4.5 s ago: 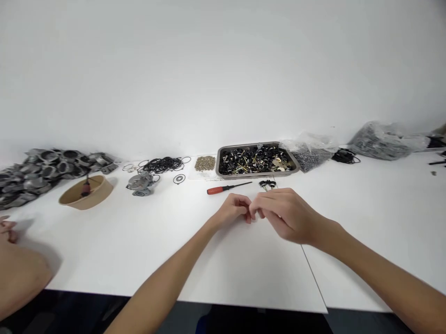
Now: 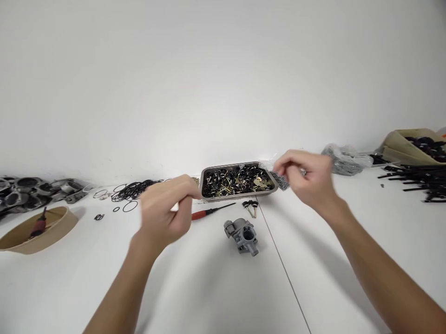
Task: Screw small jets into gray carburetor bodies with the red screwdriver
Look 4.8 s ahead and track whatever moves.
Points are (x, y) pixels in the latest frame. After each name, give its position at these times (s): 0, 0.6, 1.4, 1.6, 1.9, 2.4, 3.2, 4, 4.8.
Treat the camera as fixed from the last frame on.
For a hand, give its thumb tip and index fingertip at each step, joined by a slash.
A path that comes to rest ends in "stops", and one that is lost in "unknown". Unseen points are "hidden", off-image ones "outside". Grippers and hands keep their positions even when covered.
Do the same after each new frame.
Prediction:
gray carburetor body: (242, 236) (242, 236) (242, 236) (242, 236) (242, 236) (242, 236) (242, 236) (242, 236) (239, 224)
brass shaft with black lever: (247, 206) (247, 206) (247, 198) (236, 216) (230, 225) (230, 220) (233, 216) (223, 214) (213, 210)
left hand: (191, 195)/(200, 205) (196, 224)/(199, 227) (215, 220)/(223, 216) (227, 227)/(233, 220) (234, 226)/(235, 217) (233, 223)/(233, 213) (232, 221)/(234, 215) (226, 214)/(220, 208) (212, 203)/(208, 205)
right hand: (287, 177)/(273, 183) (260, 201)/(258, 200) (253, 203)/(248, 198) (243, 216)/(237, 213) (242, 225)/(232, 221) (239, 227)/(232, 214) (237, 223)/(237, 224) (236, 241)/(230, 221) (239, 246)/(233, 208)

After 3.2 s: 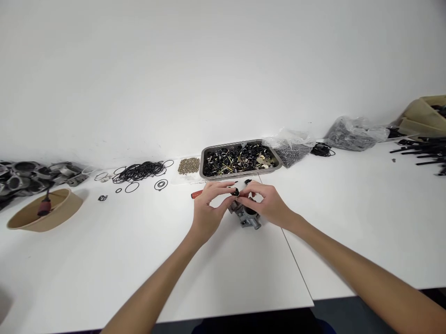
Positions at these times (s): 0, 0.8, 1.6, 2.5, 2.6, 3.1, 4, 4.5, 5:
gray carburetor body: (246, 214) (244, 211) (241, 201) (238, 199) (238, 200) (241, 194) stops
brass shaft with black lever: (235, 193) (224, 191) (213, 188) (219, 189) (219, 190) (224, 188) (228, 191) stops
left hand: (234, 198)/(236, 191) (227, 191)/(221, 186) (212, 181)/(208, 184) (217, 184)/(214, 187) (217, 184)/(214, 187) (225, 190)/(217, 188) (231, 194)/(232, 190) (230, 195)/(224, 188) (226, 192)/(225, 189)
right hand: (239, 199)/(239, 201) (238, 217)/(231, 198) (241, 222)/(235, 186) (231, 219)/(236, 185) (231, 220)/(235, 186) (232, 211)/(241, 182) (235, 213)/(242, 177) stops

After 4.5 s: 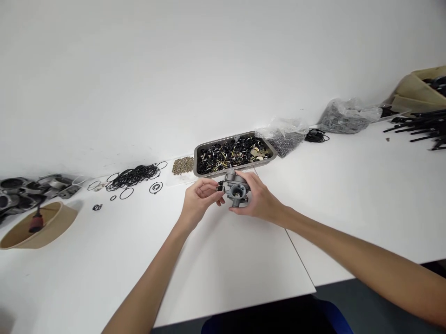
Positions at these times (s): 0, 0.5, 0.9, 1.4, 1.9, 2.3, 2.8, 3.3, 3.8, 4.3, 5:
gray carburetor body: (236, 189) (237, 188) (236, 189) (237, 189) (236, 196) (229, 213) (227, 217) stops
red-handled screwdriver: (218, 182) (218, 182) (218, 182) (218, 182) (218, 182) (198, 190) (152, 184) (130, 187) (139, 185) stops
brass shaft with black lever: (220, 186) (223, 189) (224, 189) (225, 189) (224, 199) (218, 220) stops
left hand: (224, 191)/(218, 184) (220, 188)/(219, 185) (222, 188)/(222, 188) (221, 191)/(225, 189) (199, 182)/(202, 182) (204, 195)/(202, 192) (161, 173)/(163, 178) (131, 183)/(134, 186) (137, 181)/(140, 185) (137, 179)/(143, 185) (140, 177)/(145, 183)
right hand: (232, 207)/(235, 171) (232, 207)/(235, 170) (233, 207)/(235, 171) (233, 208)/(234, 172) (236, 218)/(229, 179) (236, 241)/(218, 197) (235, 227)/(222, 193) (256, 129)/(254, 130) (259, 152)/(259, 155) (258, 156)/(260, 156) (247, 152)/(250, 153)

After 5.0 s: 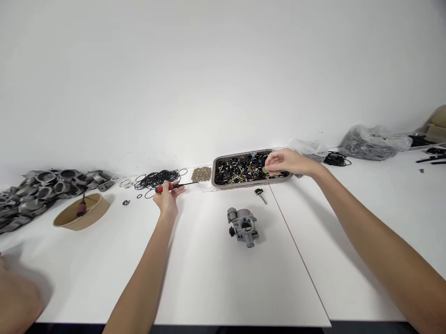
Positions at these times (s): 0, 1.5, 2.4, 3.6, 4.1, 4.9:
round brass plate: (266, 170) (245, 226) stops
right hand: (265, 169)/(268, 169) (250, 222)/(248, 228) (259, 218)/(261, 224) (253, 221)/(260, 227) (255, 220)/(260, 226) (249, 219)/(252, 222)

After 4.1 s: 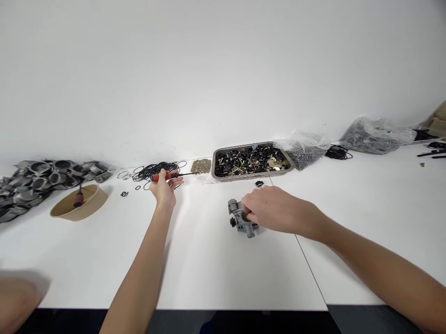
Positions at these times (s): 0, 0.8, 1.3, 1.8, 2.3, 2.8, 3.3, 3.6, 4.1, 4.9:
red-handled screwdriver: (173, 175) (173, 175) (174, 176) (176, 176) (176, 176) (175, 173) (192, 178) (192, 178) (194, 179) (197, 182)
left hand: (165, 170)/(169, 174) (166, 169)/(169, 174) (167, 169)/(171, 173) (169, 169)/(172, 173) (169, 169)/(172, 173) (168, 167)/(171, 172) (182, 165)/(186, 173) (183, 165)/(187, 174) (187, 165)/(190, 174) (195, 169)/(195, 176)
right hand: (256, 212)/(260, 218) (249, 211)/(252, 214) (250, 213)/(249, 210) (248, 216)/(247, 210) (249, 220)/(246, 211) (236, 199)/(239, 198) (228, 196)/(229, 190) (226, 199)/(228, 196) (229, 199)/(233, 196) (231, 211)/(235, 207)

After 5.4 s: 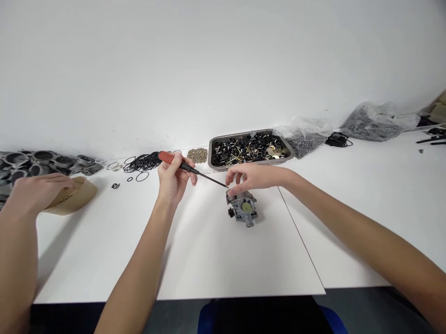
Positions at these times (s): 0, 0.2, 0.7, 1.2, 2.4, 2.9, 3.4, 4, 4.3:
gray carburetor body: (243, 208) (243, 208) (247, 209) (252, 209) (250, 210) stops
red-handled screwdriver: (186, 167) (181, 166) (179, 158) (219, 137) (239, 157) (230, 152) (230, 160) (242, 164) (243, 165)
left hand: (182, 152)/(183, 161) (176, 151)/(178, 161) (177, 140)/(178, 150) (229, 113)/(218, 126) (268, 149)/(253, 150) (265, 140)/(243, 146) (262, 150)/(244, 149) (269, 165)/(252, 159) (272, 165)/(259, 162)
right hand: (232, 198)/(228, 186) (256, 220)/(225, 196) (249, 230)/(231, 207) (242, 202)/(236, 185) (246, 209)/(248, 208) (252, 207)/(253, 202) (258, 238)/(232, 205) (246, 230)/(233, 212) (246, 229)/(234, 212)

